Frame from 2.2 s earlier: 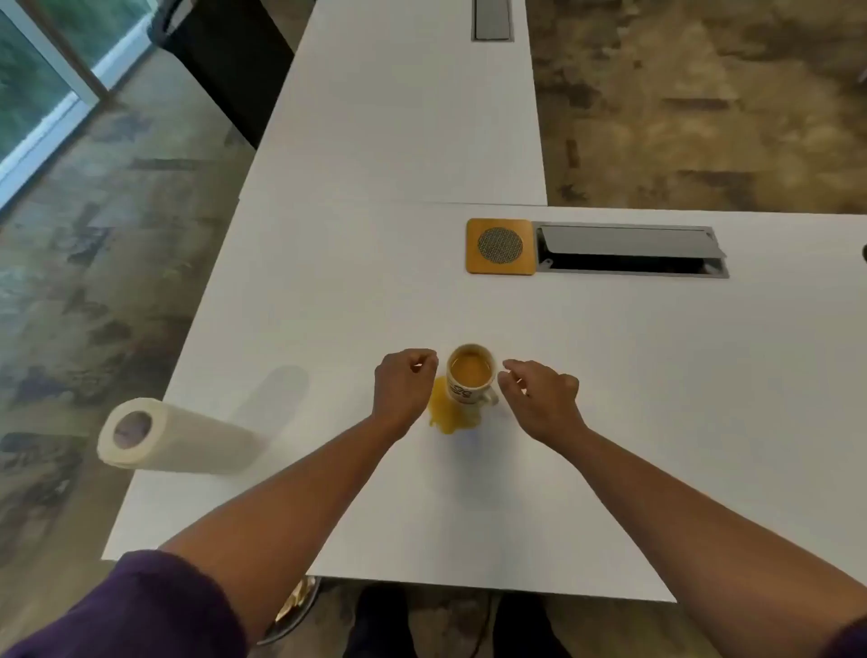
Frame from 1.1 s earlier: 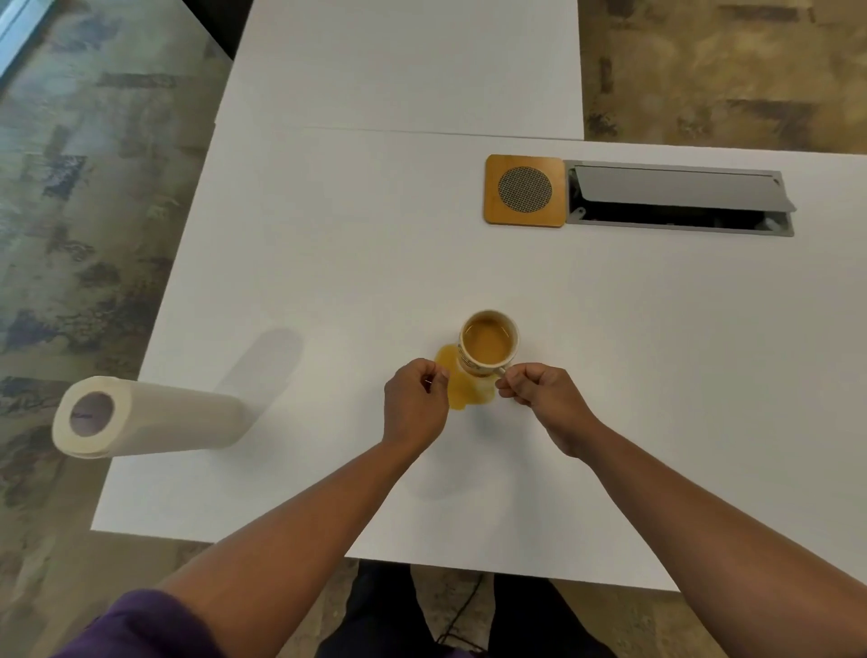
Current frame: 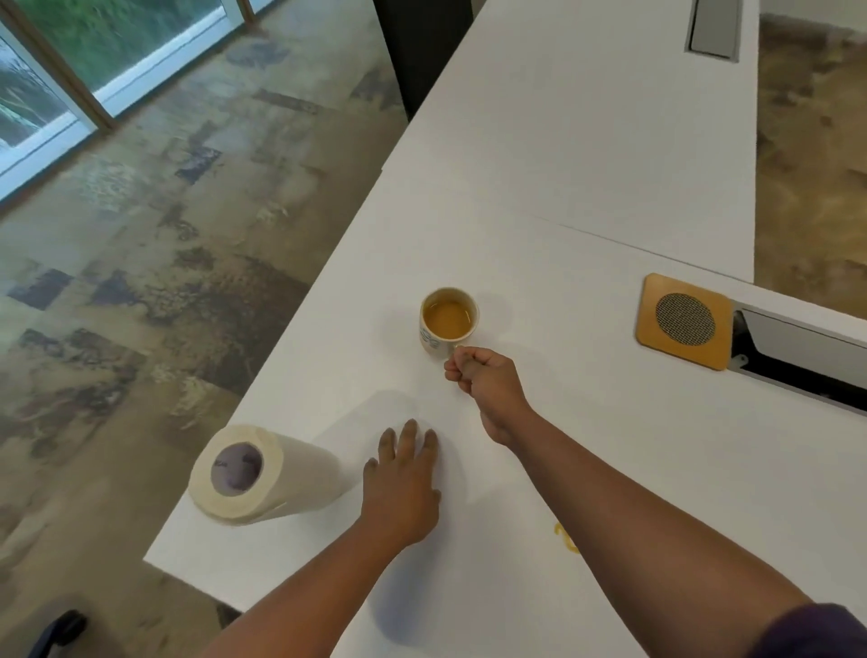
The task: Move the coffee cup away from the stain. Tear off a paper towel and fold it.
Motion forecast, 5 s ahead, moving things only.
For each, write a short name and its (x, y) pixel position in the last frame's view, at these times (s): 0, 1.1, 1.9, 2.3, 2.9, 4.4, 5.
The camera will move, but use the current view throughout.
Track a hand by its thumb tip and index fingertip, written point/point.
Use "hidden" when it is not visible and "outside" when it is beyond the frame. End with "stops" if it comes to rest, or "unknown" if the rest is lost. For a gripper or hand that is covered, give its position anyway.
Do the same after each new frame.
cream coffee mug: (447, 322) (425, 305) stops
paper towel roll: (264, 475) (264, 475) (264, 475) (268, 483) (271, 492) (298, 508) (298, 592)
paper towel sheet: hidden hidden hidden hidden (350, 492) (419, 461) (436, 485)
left hand: (438, 487)/(428, 427) (429, 497)/(424, 446) (272, 460)/(283, 401) (239, 457)/(249, 418) (238, 461)/(255, 425) (317, 498)/(308, 445) (309, 501)/(319, 479)
right hand: (459, 355)/(448, 359) (446, 365)/(441, 356) (325, 529)/(320, 474) (283, 532)/(290, 491) (402, 466)/(404, 466) (476, 408)/(476, 407) (495, 387)/(483, 405)

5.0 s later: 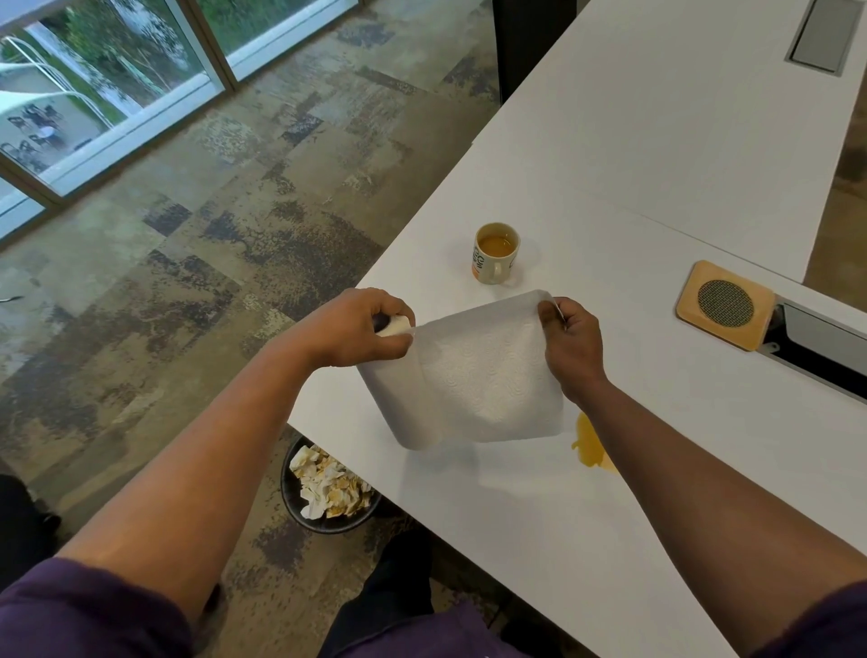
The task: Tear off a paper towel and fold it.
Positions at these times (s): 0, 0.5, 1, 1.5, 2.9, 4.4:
paper towel roll: (400, 385) (405, 391) (390, 386) (384, 365) (386, 341) (386, 341)
paper towel sheet: (488, 370) (495, 376) (513, 365) (550, 355) (594, 417) (608, 441)
left hand: (411, 338)/(417, 329) (400, 332)/(413, 331) (384, 329)/(397, 325) (391, 334)/(397, 319) (603, 365)/(609, 377) (624, 420)/(603, 386)
right hand: (546, 304)/(534, 317) (555, 307)/(543, 319) (576, 307)/(563, 312) (586, 302)/(575, 320) (641, 376)/(629, 362) (651, 428)/(664, 436)

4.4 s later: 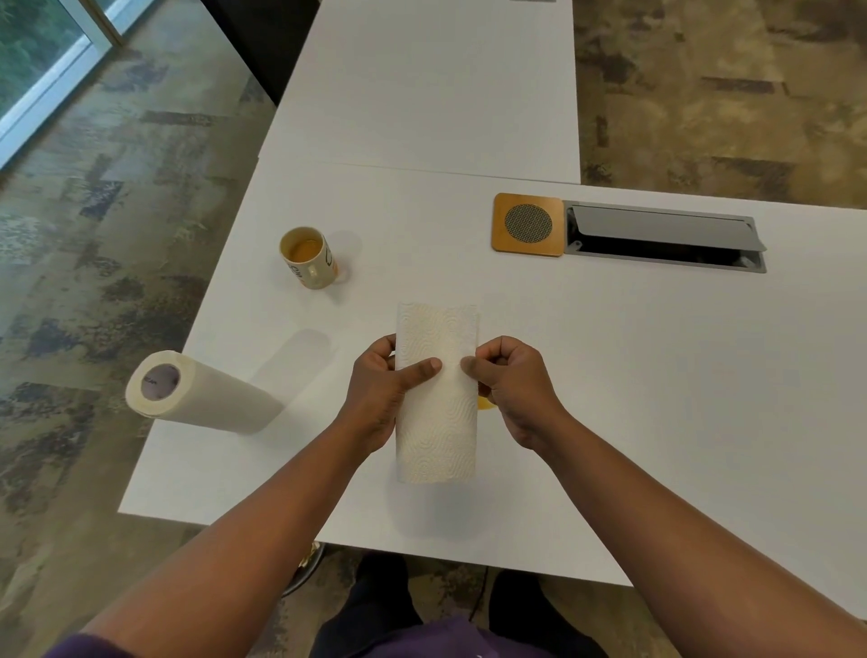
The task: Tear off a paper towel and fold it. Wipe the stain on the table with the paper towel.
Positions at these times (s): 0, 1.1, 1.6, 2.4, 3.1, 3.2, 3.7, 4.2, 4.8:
paper towel sheet: (436, 391) (442, 393) (455, 389) (432, 433) (484, 366) (479, 365) (455, 373) (477, 399) (491, 355)
left hand: (438, 367)/(422, 343) (444, 369)/(427, 344) (427, 353)/(409, 355) (459, 371)/(454, 360) (373, 350)/(380, 353) (406, 342)/(405, 335) (435, 348)/(440, 358) (462, 367)/(470, 378) (482, 366)/(467, 324)
right hand: (464, 363)/(475, 366) (466, 358)/(486, 344) (479, 359)/(504, 344) (458, 356)/(454, 354) (537, 344)/(532, 357) (534, 345)/(528, 359) (544, 344)/(537, 354) (485, 401)/(505, 366) (536, 403)/(533, 360)

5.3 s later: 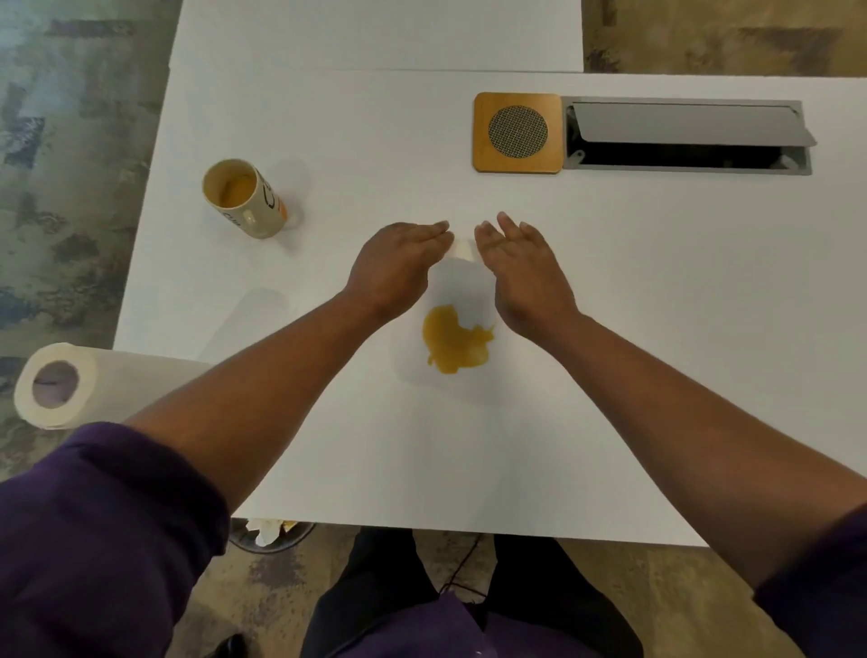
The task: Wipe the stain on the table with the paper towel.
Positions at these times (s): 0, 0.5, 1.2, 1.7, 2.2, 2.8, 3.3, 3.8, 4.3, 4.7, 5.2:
paper towel sheet: (462, 251) (452, 282) (454, 306) (453, 339) (458, 349) (458, 348) (452, 349) (455, 348) (481, 343) (471, 345) (482, 290)
left hand: (410, 261)/(440, 239) (411, 306)/(438, 287) (419, 333)/(449, 315) (419, 367)/(448, 344) (442, 358)/(446, 333) (451, 368)/(445, 324) (435, 368)/(424, 337) (425, 357)/(432, 356) (455, 356)/(461, 350) (453, 355)/(458, 344) (383, 328)/(398, 309)
right hand: (517, 271)/(486, 229) (488, 307)/(461, 282) (486, 336)/(451, 314) (490, 369)/(453, 344) (474, 357)/(477, 325) (468, 365)/(487, 322) (465, 362)/(493, 334) (461, 369)/(481, 337) (476, 377)/(488, 339) (467, 358)/(461, 356) (500, 312)/(490, 306)

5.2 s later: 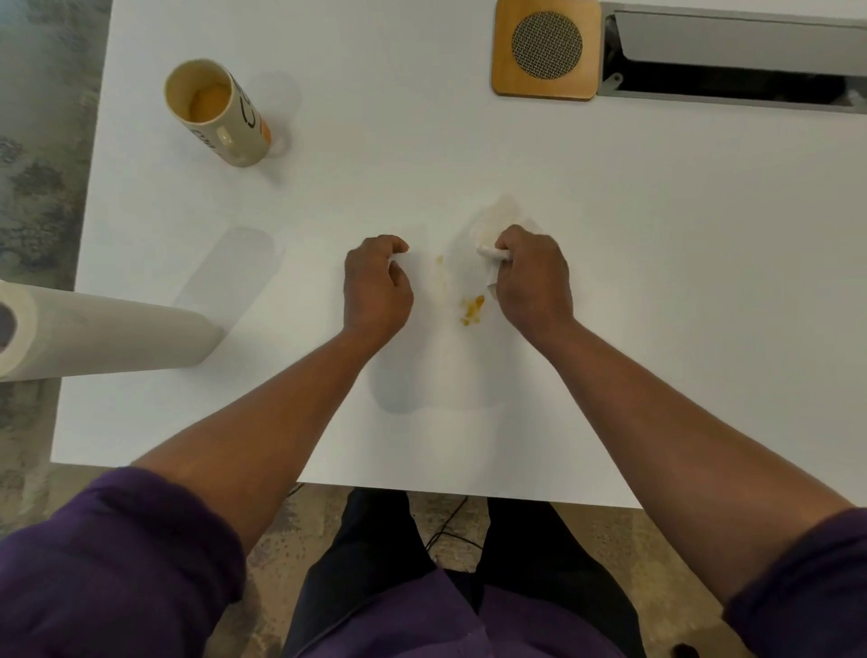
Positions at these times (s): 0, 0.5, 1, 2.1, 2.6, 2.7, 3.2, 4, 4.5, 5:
paper towel sheet: (499, 235) (488, 223) (428, 260) (482, 299) (472, 318) (467, 332) (501, 266) (470, 242) (446, 294) (496, 350)
left hand: (383, 276)/(400, 255) (378, 265)/(386, 240) stops
right hand: (517, 261)/(506, 254) (486, 255)/(473, 228) (449, 293)/(416, 282) (488, 308)/(486, 269) (475, 334)/(471, 328) (471, 332)/(468, 328) (519, 260)/(501, 252) (489, 239)/(477, 230) (455, 299)/(444, 300) (515, 339)/(490, 338)

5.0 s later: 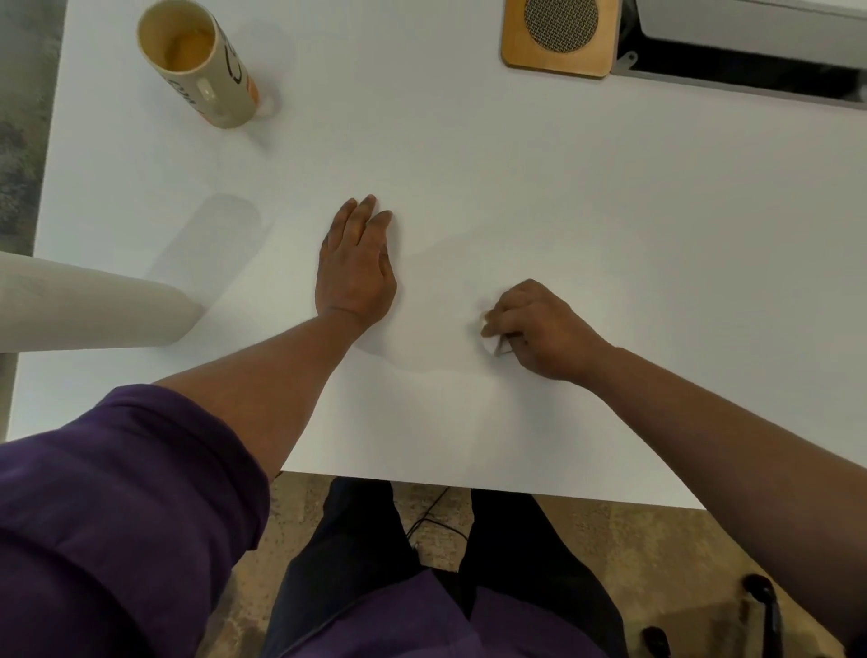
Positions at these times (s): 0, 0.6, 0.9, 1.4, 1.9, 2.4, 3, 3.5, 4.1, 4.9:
paper towel sheet: (494, 338) (542, 287) (552, 287) (499, 327) (508, 308) (527, 235) (445, 321) (514, 291) (510, 295) (399, 203)
left hand: (374, 243)/(380, 216) (373, 242)/(381, 216) (372, 244)/(380, 217) (374, 241)/(379, 216) (374, 242)/(381, 216) (375, 241)/(380, 217) (373, 242)/(380, 216) (372, 244)/(380, 217) (373, 243)/(381, 217) (274, 138)/(243, 125)
right hand: (515, 327)/(489, 325) (547, 293)/(542, 271) (548, 301)/(551, 277) (517, 347)/(503, 332) (515, 319)/(514, 310) (527, 234)/(522, 238) (480, 312)/(448, 321) (525, 290)/(528, 271) (509, 299)/(520, 308) (399, 202)/(403, 207)

